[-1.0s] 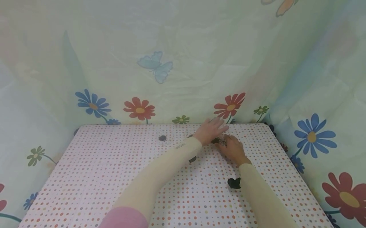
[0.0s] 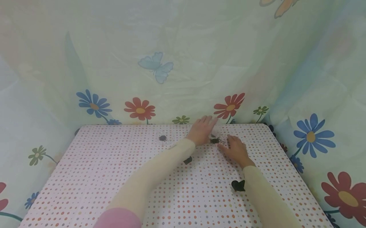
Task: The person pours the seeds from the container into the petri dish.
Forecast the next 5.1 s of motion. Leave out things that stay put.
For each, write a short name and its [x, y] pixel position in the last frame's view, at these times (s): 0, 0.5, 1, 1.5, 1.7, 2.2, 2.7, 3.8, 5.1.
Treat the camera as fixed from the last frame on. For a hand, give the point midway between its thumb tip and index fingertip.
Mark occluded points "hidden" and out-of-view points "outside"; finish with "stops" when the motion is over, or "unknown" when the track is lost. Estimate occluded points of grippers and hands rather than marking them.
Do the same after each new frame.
clear plastic seed container: [214, 129] [213, 129] [211, 129] [209, 128] [207, 128] [203, 128] [197, 128] [186, 127] [175, 127]
left hand: [221, 128] [218, 126] [217, 128] [215, 128] [213, 127] [209, 128] [204, 127] [194, 126] [180, 126]
right hand: [232, 140] [230, 139] [229, 139] [227, 137] [226, 138] [225, 138] [224, 139] [219, 140] [214, 139]

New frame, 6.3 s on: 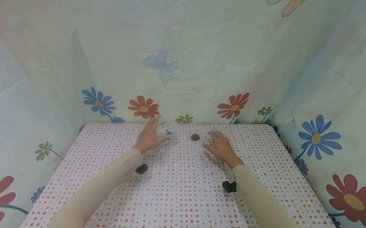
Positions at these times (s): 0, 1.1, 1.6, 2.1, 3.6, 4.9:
clear plastic seed container: [165, 127] [154, 129] [147, 130] [143, 132] stops
left hand: [172, 127] [160, 128] [154, 129] [149, 131] [145, 132] [151, 131]
right hand: [213, 139] [209, 139] [207, 139] [206, 139] stops

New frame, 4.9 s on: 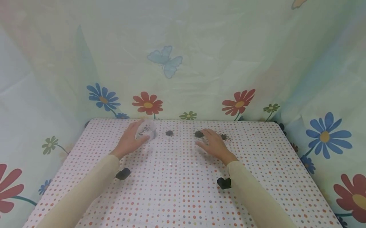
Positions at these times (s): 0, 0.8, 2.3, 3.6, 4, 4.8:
left hand: [155, 128] [163, 134] [170, 145] [174, 152] [176, 153] [181, 155]
right hand: [207, 136] [206, 137] [204, 137] [202, 138] stops

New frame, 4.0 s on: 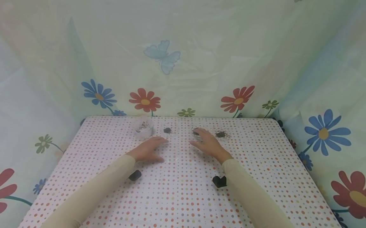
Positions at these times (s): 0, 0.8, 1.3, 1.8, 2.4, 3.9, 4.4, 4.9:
clear petri dish lid: [166, 150] [166, 150] [168, 151] [168, 144] [169, 139] [169, 133] stops
left hand: [174, 151] [180, 153] [179, 152] [178, 146] [179, 139] [180, 132] [180, 131] [180, 130]
right hand: [200, 136] [198, 136] [197, 135] [195, 135] [192, 135] [188, 134] [190, 134] [192, 134]

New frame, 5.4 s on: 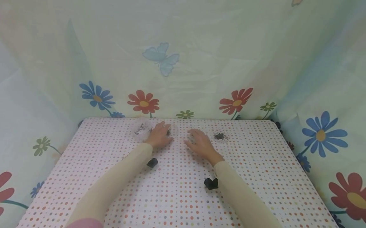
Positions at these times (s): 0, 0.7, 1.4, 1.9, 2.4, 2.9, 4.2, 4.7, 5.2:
right hand: [195, 136] [198, 137] [201, 141] unknown

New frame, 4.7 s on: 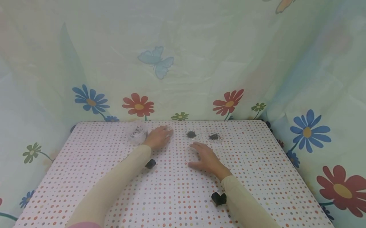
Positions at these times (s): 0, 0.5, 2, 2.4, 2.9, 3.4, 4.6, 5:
clear petri dish lid: [195, 153] [196, 151] [195, 147] [195, 144] [195, 143] [195, 142] [193, 138] [192, 136]
right hand: [197, 154] [198, 152] [199, 147] [198, 146] [198, 145] [198, 143] [198, 139] [197, 139]

